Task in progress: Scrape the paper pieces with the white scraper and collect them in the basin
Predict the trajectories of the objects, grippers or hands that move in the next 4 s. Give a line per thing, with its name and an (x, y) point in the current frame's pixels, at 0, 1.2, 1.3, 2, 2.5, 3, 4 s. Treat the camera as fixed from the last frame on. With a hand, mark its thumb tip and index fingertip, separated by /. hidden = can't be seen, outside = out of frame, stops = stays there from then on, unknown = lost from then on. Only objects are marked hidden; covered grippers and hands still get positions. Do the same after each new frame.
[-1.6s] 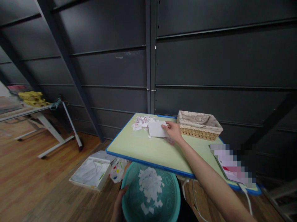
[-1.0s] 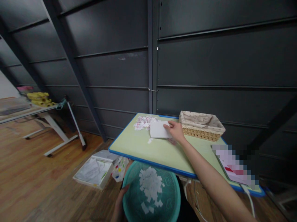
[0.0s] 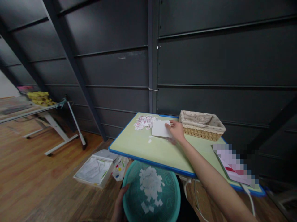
left hand: (129, 186)/(132, 183) (125, 181)/(128, 178) (125, 182)/(128, 179) (125, 183)/(126, 183) stops

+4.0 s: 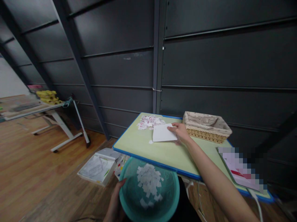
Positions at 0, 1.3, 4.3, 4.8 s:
white scraper: (164, 133) (157, 144) (170, 125) (169, 126)
small white paper piece: (151, 142) (148, 159) hidden hidden
right hand: (167, 128)/(168, 128) (160, 139)/(159, 137) (175, 122)/(176, 120) (174, 122)/(175, 121)

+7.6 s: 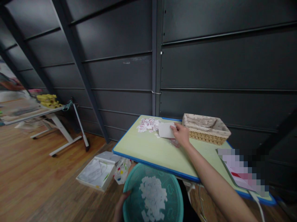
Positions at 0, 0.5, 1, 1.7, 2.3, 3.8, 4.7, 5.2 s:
white scraper: (167, 130) (164, 130) (157, 144) (166, 128) (167, 129) (170, 128) (165, 130) (164, 131)
right hand: (172, 126)/(172, 124) (170, 126)/(169, 124) (160, 138)/(159, 137) (171, 124)/(172, 123) (171, 125)/(172, 124) (175, 125)/(176, 123) (170, 126)/(171, 124) (170, 127)/(170, 125)

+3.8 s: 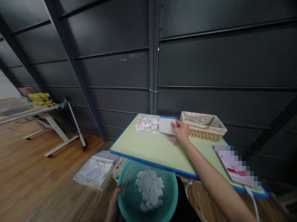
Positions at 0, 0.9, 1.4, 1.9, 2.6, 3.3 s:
white scraper: (168, 126) (163, 129) (162, 129) (161, 128) (162, 130) (159, 132)
small white paper piece: (154, 133) (154, 133) (154, 133) (154, 133) (154, 133) (149, 140)
right hand: (173, 123)/(174, 121) (168, 124)/(168, 123) (167, 125)/(167, 123) (166, 124)/(167, 122) (167, 125)/(168, 123) (164, 127)/(164, 126)

